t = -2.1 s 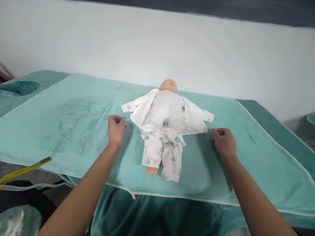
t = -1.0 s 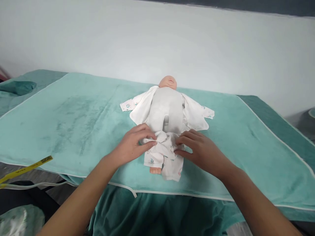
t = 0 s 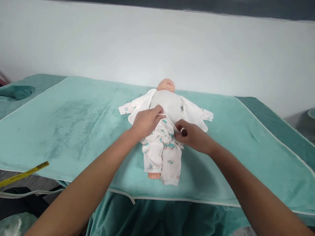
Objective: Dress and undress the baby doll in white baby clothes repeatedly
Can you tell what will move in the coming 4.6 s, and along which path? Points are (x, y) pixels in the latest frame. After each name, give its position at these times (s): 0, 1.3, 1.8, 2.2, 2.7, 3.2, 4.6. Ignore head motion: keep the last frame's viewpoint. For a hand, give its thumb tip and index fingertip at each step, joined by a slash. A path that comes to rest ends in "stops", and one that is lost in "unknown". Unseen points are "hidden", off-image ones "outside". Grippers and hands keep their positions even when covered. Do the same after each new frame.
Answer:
white printed baby pants: (162, 148) (165, 138) (164, 137) (164, 137) (167, 137) (165, 138) (164, 135)
left hand: (163, 116)/(161, 116) (152, 105)/(149, 110) (148, 116)/(152, 113) unknown
right hand: (176, 136)/(178, 134) (177, 105)/(181, 112) (180, 113)/(179, 112) (177, 108)/(183, 110) (175, 106)/(183, 105) (179, 106)/(180, 106) (176, 94)/(177, 97)

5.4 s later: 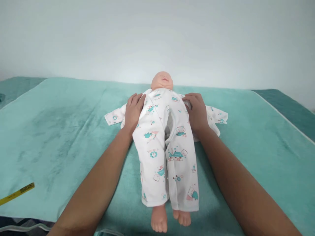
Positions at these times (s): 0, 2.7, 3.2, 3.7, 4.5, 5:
white printed baby pants: (164, 147) hidden (164, 143) (164, 144) (166, 142) (172, 140)

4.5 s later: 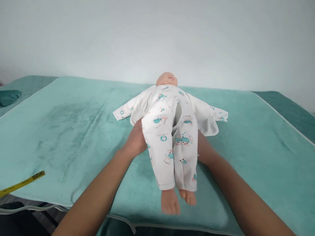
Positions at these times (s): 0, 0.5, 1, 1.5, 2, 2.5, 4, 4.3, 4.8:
white printed baby pants: (170, 134) (175, 134) (173, 136) (173, 142) (174, 146) (171, 153) (174, 155) stops
baby doll: (169, 106) (170, 106) (169, 108) (170, 117) stops
left hand: (160, 133)/(162, 124) (156, 134)/(161, 122) (150, 135)/(152, 135) (146, 161)/(149, 160) (161, 195)/(168, 195) (151, 223)/(159, 217) (141, 163)/(147, 155) (147, 143)/(151, 138) (140, 148)/(139, 154)

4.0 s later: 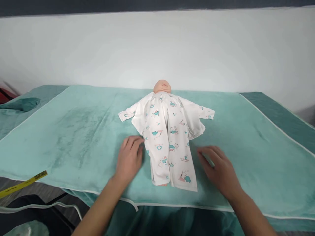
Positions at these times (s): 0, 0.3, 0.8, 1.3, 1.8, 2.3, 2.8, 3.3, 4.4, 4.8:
left hand: (143, 149)/(147, 143) (147, 136)/(150, 133) (141, 139)/(140, 144) (137, 123)/(134, 119) (136, 116)/(139, 113) (162, 123)/(166, 124) (162, 90)/(165, 86) (164, 90)/(164, 90) (165, 92)/(161, 86) (165, 93)/(163, 88)
right hand: (199, 157)/(195, 154) (187, 140)/(179, 138) (195, 139)/(191, 142) (195, 119)/(198, 121) (169, 127)/(164, 118) (183, 124)/(180, 127) (168, 94)/(170, 97) (168, 90)/(168, 94) (168, 93)/(167, 93) (168, 94)/(166, 93)

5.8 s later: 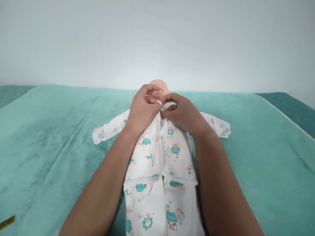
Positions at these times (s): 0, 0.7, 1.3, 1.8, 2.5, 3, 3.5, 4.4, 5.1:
left hand: (158, 108)/(161, 92) (158, 107)/(161, 94) (158, 106)/(160, 97) (155, 106)/(155, 94) (150, 107)/(161, 104) (146, 116)/(156, 112) (158, 119)/(157, 122) (158, 120)/(160, 128) (157, 129)/(156, 134)
right hand: (163, 114)/(160, 104) (163, 116)/(160, 102) (162, 114)/(161, 102) (161, 114)/(162, 100) (162, 109)/(160, 113) (155, 127)/(164, 126) (167, 120)/(167, 122) (158, 133)/(160, 122) (160, 137)/(174, 144)

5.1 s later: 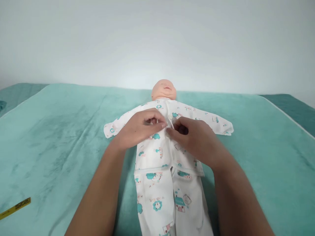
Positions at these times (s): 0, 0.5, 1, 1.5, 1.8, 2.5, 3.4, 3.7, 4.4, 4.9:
left hand: (166, 123)/(165, 128) (171, 134)/(166, 136) (174, 136)/(170, 135) (173, 132)/(170, 130) (174, 133)/(171, 130) (171, 134)/(169, 129) (164, 138)/(166, 132) (165, 136)/(165, 130) (157, 134)/(167, 136) (151, 169)/(161, 169)
right hand: (169, 130)/(182, 137) (179, 130)/(180, 134) (173, 130)/(177, 131) (172, 130)/(176, 131) (175, 127)/(176, 129) (173, 141)/(173, 129) (175, 141)/(173, 130) (174, 140)/(173, 129) (179, 120)/(181, 121) (184, 181)/(187, 173)

